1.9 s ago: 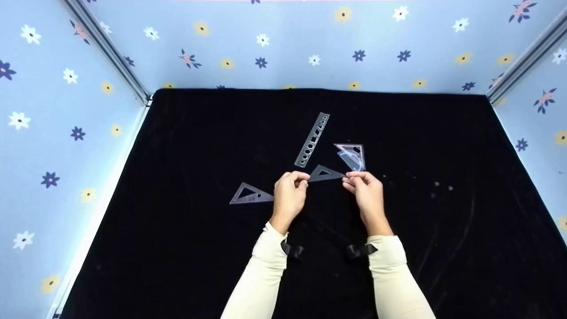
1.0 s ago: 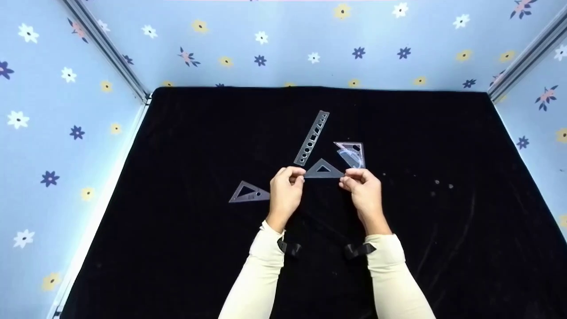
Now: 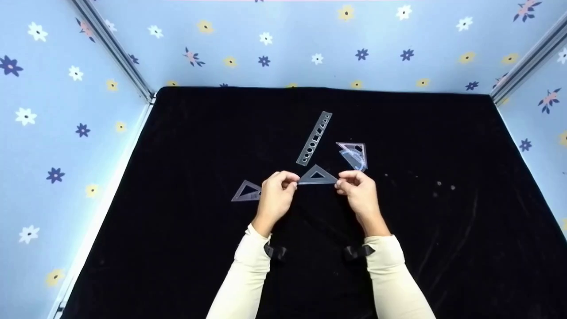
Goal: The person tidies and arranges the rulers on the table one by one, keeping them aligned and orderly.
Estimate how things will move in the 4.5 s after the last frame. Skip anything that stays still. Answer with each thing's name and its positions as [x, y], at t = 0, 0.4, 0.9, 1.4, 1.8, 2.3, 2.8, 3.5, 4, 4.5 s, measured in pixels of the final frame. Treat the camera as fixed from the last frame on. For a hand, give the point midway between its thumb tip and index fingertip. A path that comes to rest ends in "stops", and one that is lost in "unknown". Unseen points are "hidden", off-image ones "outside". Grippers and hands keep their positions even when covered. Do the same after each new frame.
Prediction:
clear bluish set square: [317, 176] [310, 180] [305, 182] [306, 185] [307, 190] [307, 192] [306, 196] stops
left hand: [290, 178] [283, 181] [278, 182] [278, 185] [279, 187] [279, 189] [279, 191] stops
right hand: [332, 176] [325, 178] [319, 182] [320, 188] [321, 193] [320, 197] [320, 201] stops

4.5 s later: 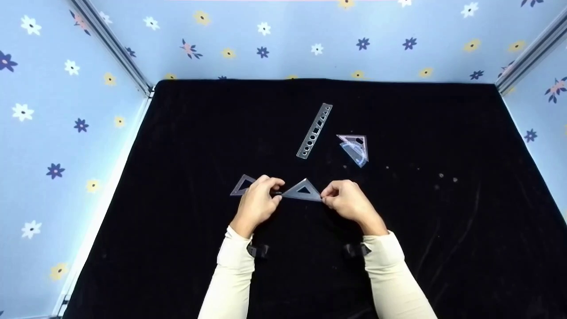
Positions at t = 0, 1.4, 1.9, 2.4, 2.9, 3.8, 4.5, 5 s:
left hand: [276, 187] [280, 188] [280, 187] [280, 187] [280, 187] [281, 188] [281, 180] [299, 177]
right hand: [317, 195] [319, 194] [319, 192] [317, 189] [315, 187] [315, 184] [352, 161] [357, 160]

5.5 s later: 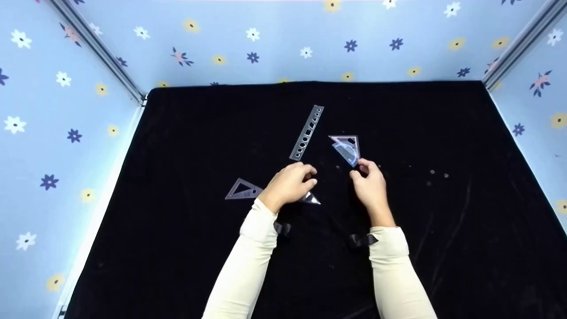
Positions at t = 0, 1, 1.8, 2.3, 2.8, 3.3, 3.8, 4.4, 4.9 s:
left hand: [310, 173] [337, 147] [330, 140] [330, 140] [329, 137] [329, 134] stops
right hand: [349, 162] [356, 161] [353, 162] [354, 162] [358, 160] [360, 160] [366, 159] [374, 157] [377, 157]

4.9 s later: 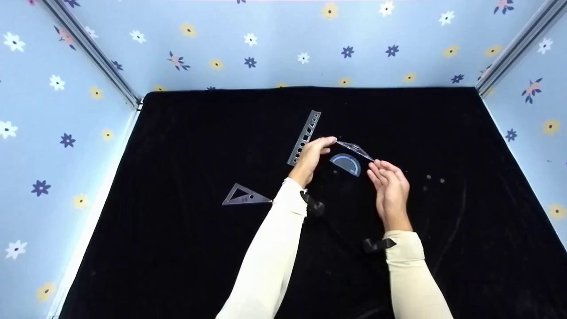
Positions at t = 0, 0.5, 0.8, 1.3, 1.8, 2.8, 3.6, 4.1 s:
pink-edged set square: [354, 149] [353, 154] [353, 157] [353, 160] [353, 161] [353, 161] [351, 159] [348, 160]
left hand: [327, 136] [324, 138] [327, 145] [328, 151] [329, 152] [327, 153] [324, 156] [322, 160]
right hand: [374, 163] [370, 165] [367, 165] [367, 166] [368, 165] [367, 164] [364, 164] [362, 163]

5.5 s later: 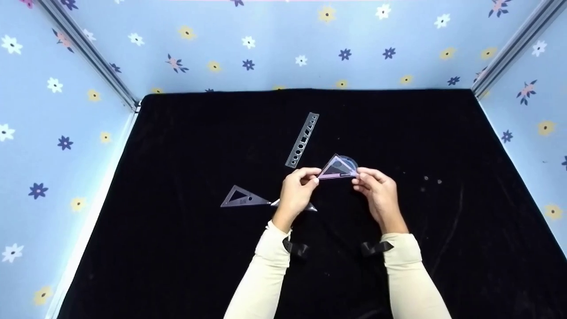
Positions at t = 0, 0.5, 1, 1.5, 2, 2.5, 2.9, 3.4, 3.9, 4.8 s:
pink-edged set square: [338, 169] [336, 171] [334, 175] [338, 180] [338, 183] [340, 185] [342, 188] [341, 194] stops
left hand: [312, 172] [312, 174] [309, 176] [311, 180] [311, 182] [314, 185] [317, 189] [316, 196] [316, 199] [319, 203]
right hand: [352, 168] [351, 168] [347, 175] [350, 182] [351, 186] [354, 187] [356, 191] [355, 195] stops

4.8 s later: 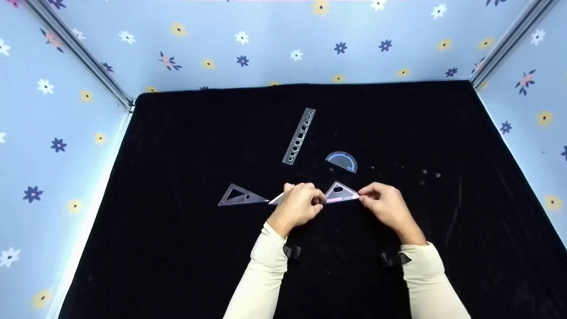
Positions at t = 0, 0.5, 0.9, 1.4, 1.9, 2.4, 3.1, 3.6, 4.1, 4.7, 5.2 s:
left hand: [317, 199] [315, 200] [315, 199] [316, 198] [315, 198] [315, 199] [314, 199] [316, 196] [313, 187] stops
right hand: [353, 192] [353, 193] [353, 193] [353, 195] [353, 192] [354, 191] [352, 189] [353, 189] [354, 187] [357, 185] [356, 176]

